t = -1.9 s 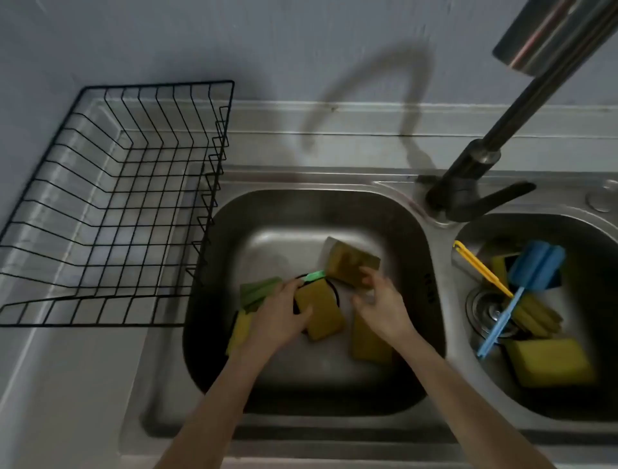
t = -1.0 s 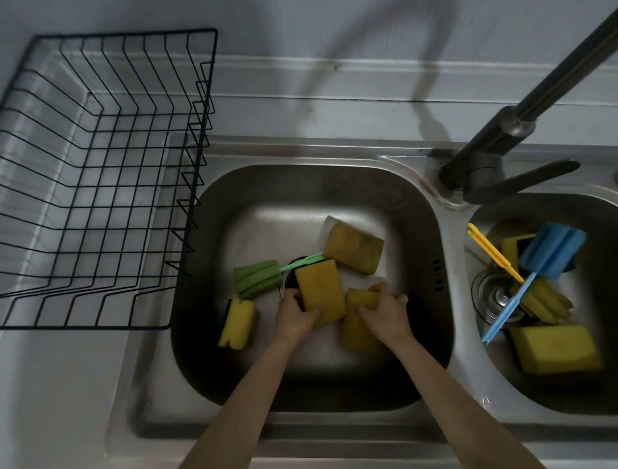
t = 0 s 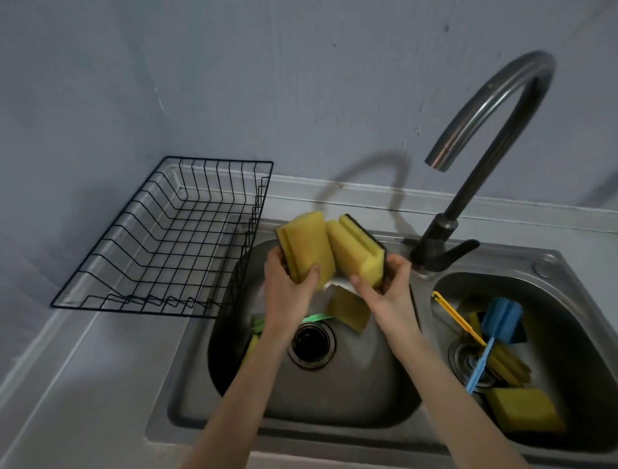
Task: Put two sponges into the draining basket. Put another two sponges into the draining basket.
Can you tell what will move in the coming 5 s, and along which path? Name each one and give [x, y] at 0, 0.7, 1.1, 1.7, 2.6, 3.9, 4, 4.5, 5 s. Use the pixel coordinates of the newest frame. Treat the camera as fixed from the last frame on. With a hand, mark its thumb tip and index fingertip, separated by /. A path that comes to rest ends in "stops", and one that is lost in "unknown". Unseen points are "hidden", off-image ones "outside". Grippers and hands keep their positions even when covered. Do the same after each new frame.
yellow sponge with green pad: [306, 249] [220, 199] [167, 197] [166, 211] [182, 218] stops
yellow sponge with green pad: [356, 250] [258, 205] [215, 192] [189, 196] stops
left hand: [318, 264]/[287, 242] [229, 221]/[205, 198] [172, 212]/[150, 190] [168, 226]/[157, 206] [167, 229]/[177, 211] [298, 244]/[302, 214] [305, 258]/[307, 227] [282, 327]/[278, 301] [274, 351]/[263, 333]
right hand: [349, 276]/[374, 255] [262, 215]/[269, 211] [213, 196]/[225, 173] [196, 209]/[186, 181] [194, 216]/[204, 212] [320, 238]/[320, 209] [326, 246]/[326, 218] [340, 304]/[346, 279] [350, 321]/[353, 289]

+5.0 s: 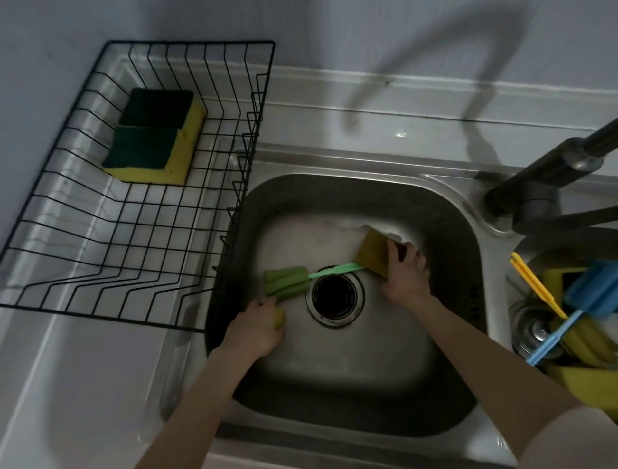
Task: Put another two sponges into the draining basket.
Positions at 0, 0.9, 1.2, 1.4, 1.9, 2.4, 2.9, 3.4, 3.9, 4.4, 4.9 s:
yellow sponge with green pad: [273, 320] [309, 272] [240, 306] [176, 332] [57, 399] outside outside outside [7, 254] [82, 251] [87, 252]
yellow sponge with green pad: [379, 251] [384, 247] [373, 230] [354, 217] [289, 220] [150, 163] [136, 198] [130, 194] [144, 191] stops
left hand: [288, 323]/[276, 295] [317, 277]/[301, 216] [280, 293]/[211, 214] [254, 307]/[176, 236] [206, 327]/[118, 288] [4, 288]/outside outside outside [30, 286]/[29, 246] [76, 256]/[91, 235] [97, 253]/[106, 238]
right hand: [384, 279]/[391, 237] [389, 279]/[401, 232] [380, 271]/[426, 193] [373, 260]/[435, 179] [280, 280]/[333, 161] [109, 192]/[169, 75] [95, 216]/[85, 132] [105, 208]/[100, 171] [87, 204]/[110, 200] [116, 255]/[131, 240] [115, 252]/[161, 220]

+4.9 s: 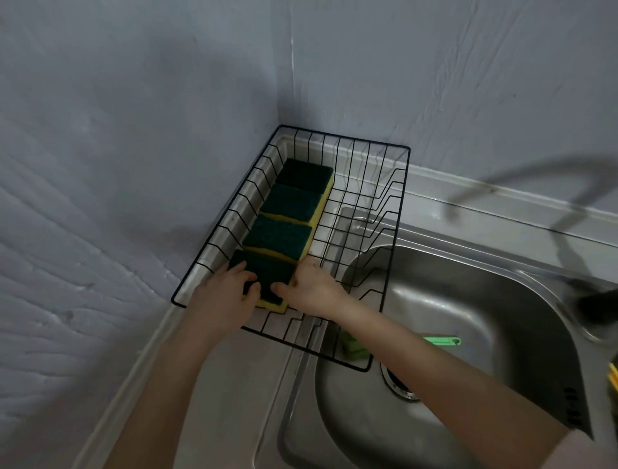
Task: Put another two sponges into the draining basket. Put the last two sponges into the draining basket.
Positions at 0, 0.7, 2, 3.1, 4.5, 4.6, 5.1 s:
yellow sponge with green pad: outside outside outside outside [418, 340] [373, 299] [283, 217]
yellow sponge with green pad: outside outside outside outside [487, 310] [454, 269] [341, 171]
left hand: [257, 280]/[255, 268] [392, 357]/[388, 310] outside outside [400, 359]/[395, 293] [361, 326]/[354, 262] [272, 234]/[265, 189]
right hand: [270, 282]/[297, 263] [420, 356]/[427, 288] outside outside [495, 316]/[517, 275] [463, 280]/[485, 243] [340, 182]/[355, 142]

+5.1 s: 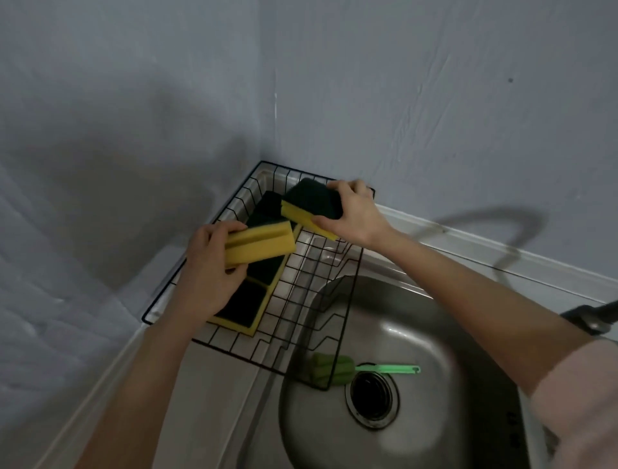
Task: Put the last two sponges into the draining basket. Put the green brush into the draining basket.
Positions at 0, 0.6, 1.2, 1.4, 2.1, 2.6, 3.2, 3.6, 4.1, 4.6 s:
yellow sponge with green pad: [258, 244] [260, 229] [267, 210] [269, 215] [269, 217] [263, 217] stops
yellow sponge with green pad: [312, 206] [278, 191] [283, 190] stops
green sponge brush: [358, 368] [358, 368] [358, 368] [358, 368] [358, 368] [358, 368] [358, 368] [362, 366] [389, 355] [462, 302]
left hand: [246, 259]/[242, 218] [251, 243]/[247, 211] [251, 226]/[252, 195] [252, 234]/[257, 205] [265, 230]/[263, 208] [381, 254]/[383, 230] [389, 371]/[389, 342] [348, 374]/[352, 349] [365, 376]/[374, 348] [432, 330]/[446, 294]
right hand: [310, 216]/[325, 182] [278, 204]/[290, 173] [296, 192]/[294, 193] [294, 204]/[290, 202] [304, 215]/[305, 210] [410, 262]/[403, 255] [403, 363]/[397, 361] [374, 366]/[362, 366] [388, 347]/[387, 350] [477, 276]/[484, 284]

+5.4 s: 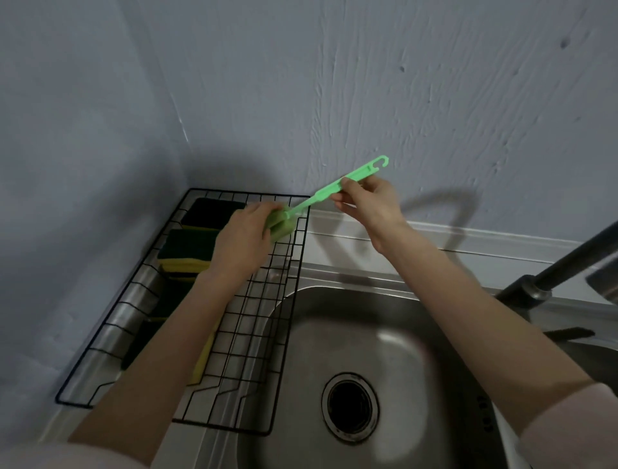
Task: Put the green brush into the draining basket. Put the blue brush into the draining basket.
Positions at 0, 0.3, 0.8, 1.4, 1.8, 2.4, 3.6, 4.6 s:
green sponge brush: [311, 202] [307, 215] [309, 216] [297, 220] stops
blue sponge brush: [572, 407] [572, 407] [572, 407] [572, 407] [572, 407] [572, 407] [597, 422] [338, 339]
left hand: [268, 224]/[281, 200] [271, 226]/[281, 209] [280, 233]/[284, 208] [332, 286]/[329, 244] [431, 377]/[424, 324] [585, 437]/[566, 396] outside/[604, 445] [369, 401]/[362, 385]
right hand: [342, 180]/[339, 181] [329, 199]/[327, 200] [320, 212]/[325, 209] [374, 293]/[380, 254] [464, 368]/[462, 314] [589, 408]/[569, 373] [610, 393]/[599, 382] [392, 446]/[381, 416]

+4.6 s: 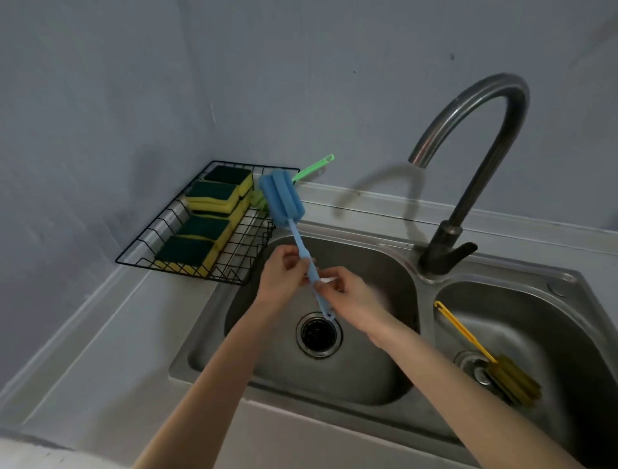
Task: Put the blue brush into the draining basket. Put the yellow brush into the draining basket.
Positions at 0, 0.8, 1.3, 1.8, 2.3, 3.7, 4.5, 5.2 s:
blue sponge brush: [293, 225] [267, 206] [282, 199] [284, 199] [277, 199] stops
yellow sponge brush: [492, 360] hidden hidden hidden hidden [491, 351] [503, 340] [404, 291]
left hand: [305, 255]/[303, 248] [240, 199]/[230, 184] [264, 206]/[263, 192] [266, 207]/[262, 188] [312, 229]/[313, 212] [527, 381]/[511, 381] [517, 359]/[489, 352] [386, 299]/[378, 288]
right hand: [315, 277]/[315, 271] [316, 182]/[311, 186] [314, 170]/[310, 175] [312, 184]/[319, 184] [363, 236]/[368, 224] [484, 338]/[474, 337] [489, 316]/[486, 323] [416, 248]/[412, 260]

